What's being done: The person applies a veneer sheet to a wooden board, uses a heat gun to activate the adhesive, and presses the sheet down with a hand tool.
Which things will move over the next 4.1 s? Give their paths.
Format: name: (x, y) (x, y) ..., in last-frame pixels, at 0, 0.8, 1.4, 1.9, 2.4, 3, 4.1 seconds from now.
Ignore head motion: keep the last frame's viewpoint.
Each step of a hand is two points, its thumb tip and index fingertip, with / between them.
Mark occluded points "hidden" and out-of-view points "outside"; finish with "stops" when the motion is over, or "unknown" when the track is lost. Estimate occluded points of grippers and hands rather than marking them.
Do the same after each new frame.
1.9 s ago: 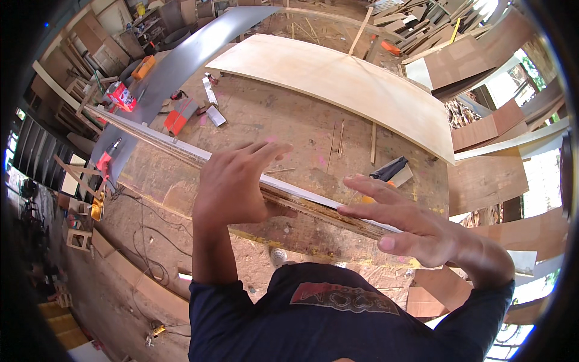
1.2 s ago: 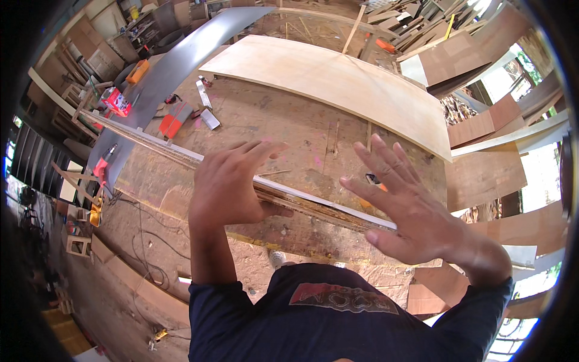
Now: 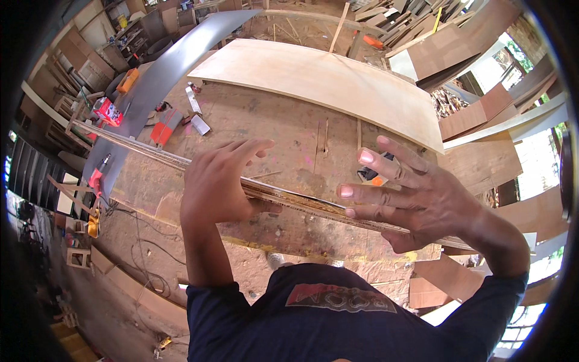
long plywood board with white face: (276, 195) (265, 190) (263, 192) (262, 193) (261, 191) (262, 189) (269, 180)
left hand: (274, 207)/(269, 144) (278, 205)/(266, 144) (273, 208)/(267, 145) (276, 209)/(265, 148) (276, 206)/(265, 147) (276, 203)/(266, 143) (279, 189)/(271, 130)
right hand: (388, 227)/(352, 217) (354, 228)/(314, 200) (361, 209)/(313, 197) (344, 220)/(309, 197) (346, 235)/(327, 198) (325, 257)/(342, 174) (330, 256)/(361, 189)

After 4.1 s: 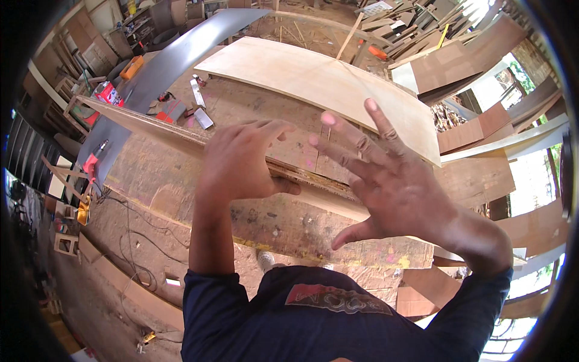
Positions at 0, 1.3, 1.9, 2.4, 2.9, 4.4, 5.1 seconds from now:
long plywood board with white face: (282, 177) (286, 173) (283, 178) (277, 186) (282, 219) (282, 215) (287, 215)
left hand: (291, 187)/(289, 128) (290, 182)/(292, 122) (290, 189)/(289, 128) (286, 199)/(282, 142) (262, 230)/(268, 181) (268, 222)/(274, 173) (266, 225)/(273, 178)
right hand: (342, 254)/(373, 191) (401, 182)/(365, 151) (402, 234)/(366, 170) (423, 219)/(416, 144) (494, 265)/(494, 247) (493, 253)/(493, 242) (493, 257)/(493, 246)

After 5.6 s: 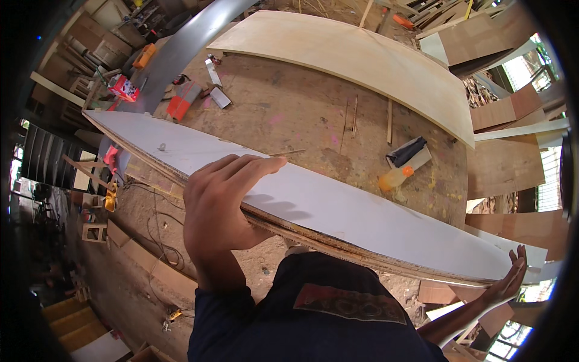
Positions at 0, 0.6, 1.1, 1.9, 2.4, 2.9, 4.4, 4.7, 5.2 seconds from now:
long plywood board with white face: (299, 201) (286, 171) (253, 134) (282, 138) (256, 153) (232, 139) (143, 111) (154, 106) (147, 116)
red and black heat gun: (111, 154) (111, 154) (111, 154) (111, 154) (111, 154) (111, 154) (111, 154) (112, 150) (126, 167)
left hand: (287, 216)/(279, 162) (298, 183)/(295, 116) (326, 140)/(320, 83) (338, 123)/(328, 74) (332, 138)/(319, 87) (305, 129)/(304, 73) (149, 107)/(151, 92) (157, 115)/(158, 101) (149, 124)/(148, 110)
right hand: (522, 262)/(523, 249) (532, 232)/(532, 219) (489, 240)/(502, 243) (394, 244)/(386, 246) (383, 258)/(371, 244) (293, 242)/(307, 228) (116, 179)/(123, 170) (111, 174)/(113, 155) (134, 182)/(137, 173)

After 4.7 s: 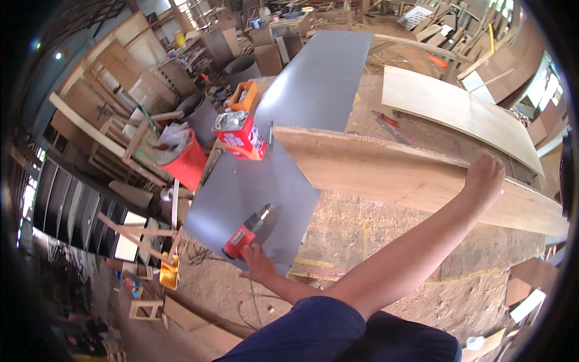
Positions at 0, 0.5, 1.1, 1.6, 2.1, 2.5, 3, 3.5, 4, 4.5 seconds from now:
long plywood board with white face: (412, 178) (405, 192) (490, 205) (523, 218) (518, 219) (505, 226) (505, 232) (501, 233) (506, 233) (505, 234)
red and black heat gun: (242, 238) (277, 263) (479, 319) hidden hidden hidden hidden hidden hidden hidden
left hand: (496, 194)/(489, 179) (495, 204)/(489, 188) (491, 189)/(477, 161) (483, 186)/(476, 157) (464, 198)/(450, 161) (451, 213)/(419, 166) (456, 235)/(428, 179) (437, 232)/(407, 178) (458, 236)/(427, 183) (463, 245)/(430, 190)
right hand: (243, 273)/(245, 245) (298, 282)/(298, 268) (455, 343)/(465, 332) unknown

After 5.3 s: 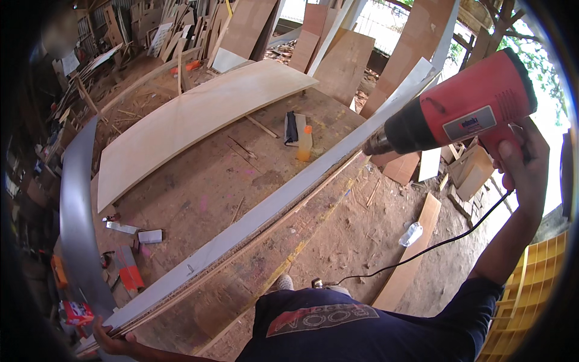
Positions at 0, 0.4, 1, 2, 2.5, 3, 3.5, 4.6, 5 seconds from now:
red and black heat gun: (462, 109) (462, 108) (465, 103) (467, 104) (469, 110) (461, 97) (458, 97) (459, 94) (459, 104)
right hand: (503, 140)/(505, 107) (505, 139)/(507, 107) (506, 137)/(509, 108) (506, 139)/(508, 113) (507, 140)/(506, 112) (501, 132)/(503, 104) (495, 131)/(501, 104) (497, 126)/(503, 102) (502, 132)/(504, 106)

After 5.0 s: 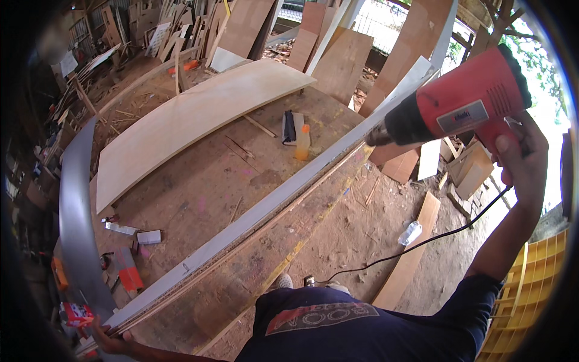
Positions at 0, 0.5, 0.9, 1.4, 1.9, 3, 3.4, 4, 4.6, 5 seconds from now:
red and black heat gun: (459, 102) (453, 114) (449, 110) (449, 101) (454, 94) (449, 103) (448, 108) (451, 88) (454, 108) (453, 103)
right hand: (502, 131)/(504, 105) (497, 142)/(499, 109) (495, 138)/(495, 107) (496, 134)/(496, 99) (497, 125)/(502, 100) (496, 135)/(497, 103) (495, 138)/(495, 105) (490, 125)/(498, 101) (499, 137)/(499, 108) (497, 138)/(499, 110)

